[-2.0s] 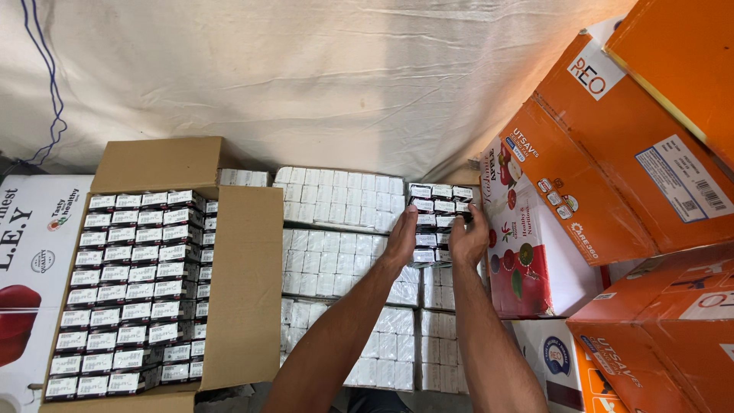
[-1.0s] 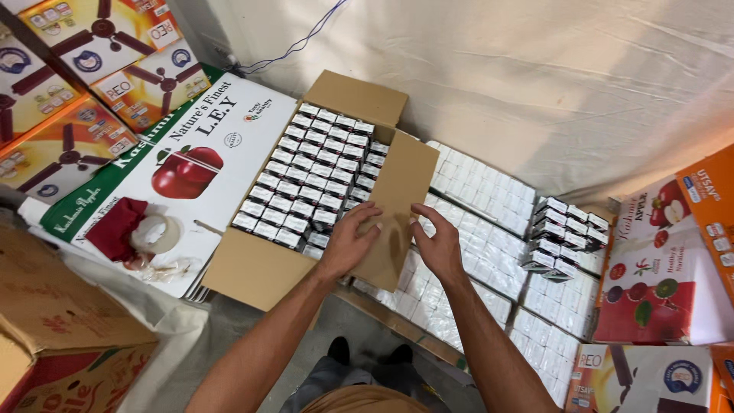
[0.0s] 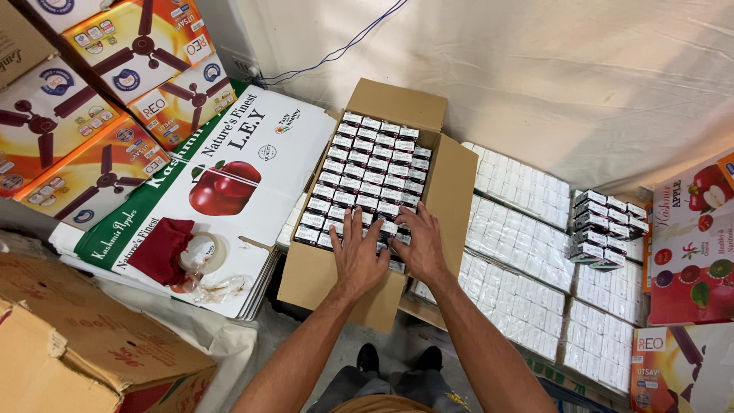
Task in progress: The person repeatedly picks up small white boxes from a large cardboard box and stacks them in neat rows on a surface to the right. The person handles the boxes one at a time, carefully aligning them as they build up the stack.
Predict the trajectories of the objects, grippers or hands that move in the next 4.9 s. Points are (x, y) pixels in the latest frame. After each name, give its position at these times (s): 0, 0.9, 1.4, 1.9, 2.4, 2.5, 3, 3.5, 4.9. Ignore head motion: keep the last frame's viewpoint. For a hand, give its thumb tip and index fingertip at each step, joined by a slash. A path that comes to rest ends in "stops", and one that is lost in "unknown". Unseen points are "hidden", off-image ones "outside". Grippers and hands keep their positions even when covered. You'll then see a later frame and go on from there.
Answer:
small white and black box: (388, 228) (499, 236) (590, 257) (662, 234) (644, 238) (640, 239) stops
left hand: (384, 252)/(381, 223) (501, 240)/(502, 222) (587, 253)/(589, 246) (640, 214)/(616, 218) (617, 210)/(599, 216) (615, 209)/(599, 216) (611, 210)/(596, 209) (538, 204)/(540, 189) (386, 236)/(378, 211)
right hand: (389, 242)/(395, 227) (518, 239)/(519, 219) (612, 262)/(620, 246) (674, 237)/(693, 225) (643, 239)/(655, 228) (637, 239)/(652, 229) (646, 238)/(675, 228) (565, 233)/(569, 214) (391, 230)/(391, 209)

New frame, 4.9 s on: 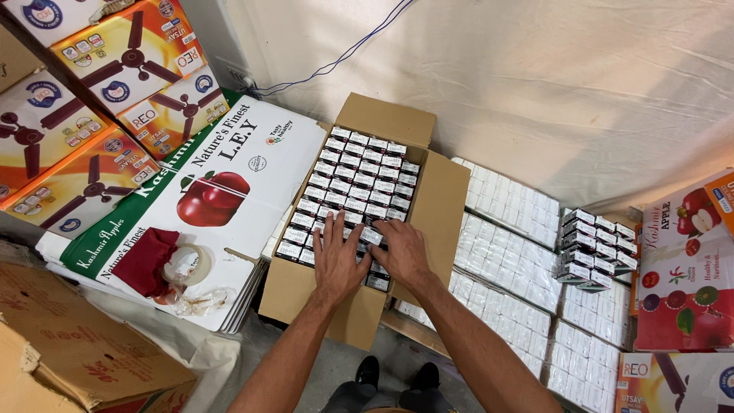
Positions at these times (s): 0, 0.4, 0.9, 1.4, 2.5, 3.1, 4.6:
small white and black box: (372, 235) (372, 232) (376, 235) (462, 243) (633, 279) (623, 277) (622, 279)
left hand: (367, 253)/(360, 227) (373, 255)/(361, 224) (389, 253)/(373, 207) (463, 245)/(463, 225) (608, 242)/(586, 246) (605, 248)/(585, 245) (387, 250)/(385, 235)
right hand: (374, 247)/(374, 226) (369, 242)/(374, 224) (390, 230)/(389, 226) (474, 250)/(483, 235) (634, 279)/(655, 269) (628, 276)/(639, 269) (413, 246)/(409, 227)

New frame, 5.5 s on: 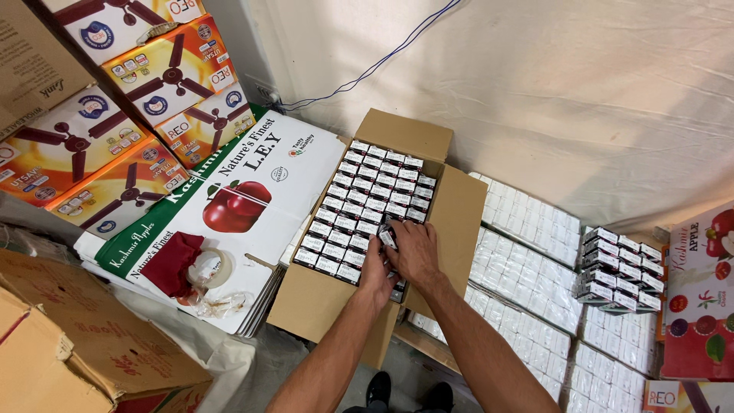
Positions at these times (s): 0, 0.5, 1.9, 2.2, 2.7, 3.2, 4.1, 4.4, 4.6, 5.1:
small white and black box: (388, 236) (390, 247) (601, 321) (646, 328) (646, 314) stops
left hand: (373, 233)/(383, 239) (376, 238)/(394, 248) (611, 340)/(599, 290) (626, 315)/(605, 286) (607, 301)/(594, 284) (610, 299)/(590, 283) (495, 269)/(501, 258) (431, 248)/(437, 241) (408, 241)/(411, 234) (384, 215)/(395, 221)
right hand: (388, 248)/(390, 226) (397, 258)/(384, 234) (616, 330)/(610, 323) (668, 333)/(658, 336) (663, 318)/(657, 323) (655, 319)/(653, 326) (550, 281)/(550, 272) (476, 250)/(475, 240) (434, 235)/(434, 225) (397, 221)/(403, 202)

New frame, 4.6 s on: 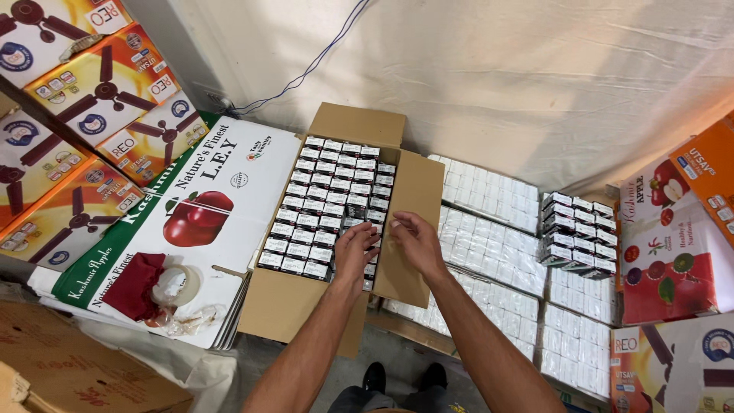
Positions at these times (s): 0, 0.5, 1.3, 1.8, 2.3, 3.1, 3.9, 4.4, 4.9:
small white and black box: (357, 202) (357, 210) (389, 202) (511, 247) (598, 291) (606, 288) stops
left hand: (369, 233)/(372, 225) (343, 210)/(357, 215) (369, 198)/(370, 190) (490, 237)/(497, 242) (580, 266)/(591, 288) (597, 260)/(604, 282) (525, 261)/(529, 252) (392, 223)/(391, 214) (342, 198)/(355, 204)
right hand: (394, 224)/(393, 214) (357, 214)/(362, 196) (383, 213)/(398, 187) (521, 246)/(529, 252) (611, 290)/(611, 298) (609, 294)/(610, 297) (545, 278)/(543, 272) (427, 228)/(425, 220) (369, 201)/(368, 185)

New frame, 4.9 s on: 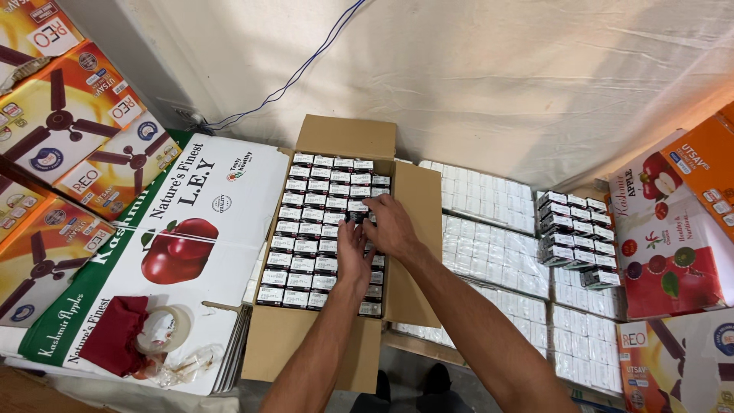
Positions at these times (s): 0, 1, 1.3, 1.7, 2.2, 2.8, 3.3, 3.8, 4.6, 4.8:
small white and black box: (358, 210) (376, 214) (432, 226) (504, 274) (581, 285) (582, 273) stops
left hand: (340, 220)/(351, 221) (368, 224)/(359, 215) (427, 231)/(423, 219) (504, 286)/(495, 266) (565, 278)/(562, 288) (580, 264)/(567, 273) (586, 260)/(577, 270) (563, 285)/(557, 273) (374, 247)/(374, 236) (364, 238)/(359, 228)
right hand: (367, 219)/(364, 201) (386, 217)/(394, 198) (452, 221)/(447, 210) (516, 274)/(524, 264) (585, 291)/(600, 280) (593, 296)/(614, 290) (587, 297)/(606, 288) (563, 297)/(566, 287) (422, 241)/(419, 227) (392, 232)/(388, 218)

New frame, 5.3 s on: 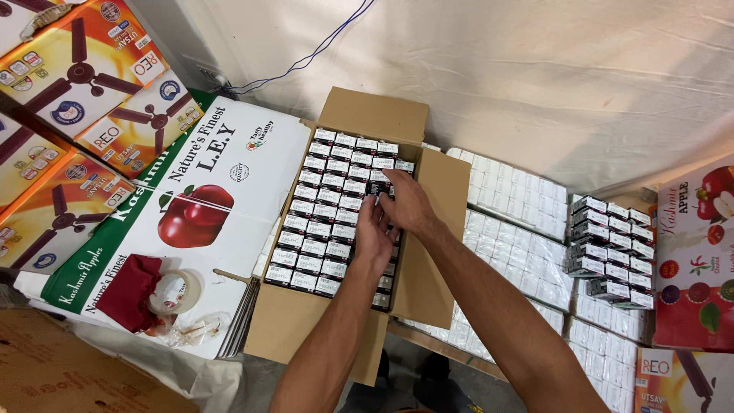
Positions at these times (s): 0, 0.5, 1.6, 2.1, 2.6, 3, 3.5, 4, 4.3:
small white and black box: (380, 179) (377, 198) (542, 281) (583, 290) (586, 279) stops
left hand: (367, 194)/(374, 193) (362, 201)/(373, 205) (533, 270)/(528, 267) (589, 270)/(567, 271) (588, 263)/(571, 264) (580, 264)/(566, 264) (594, 265)/(580, 265) (530, 279)/(528, 257) (462, 232)/(459, 219)
right hand: (384, 193)/(384, 168) (382, 207)/(382, 188) (552, 281)/(565, 291) (593, 285)/(594, 302) (596, 280)/(588, 293) (596, 281)/(589, 295) (593, 295)/(589, 302) (550, 280)/(542, 274) (496, 240)/(492, 228)

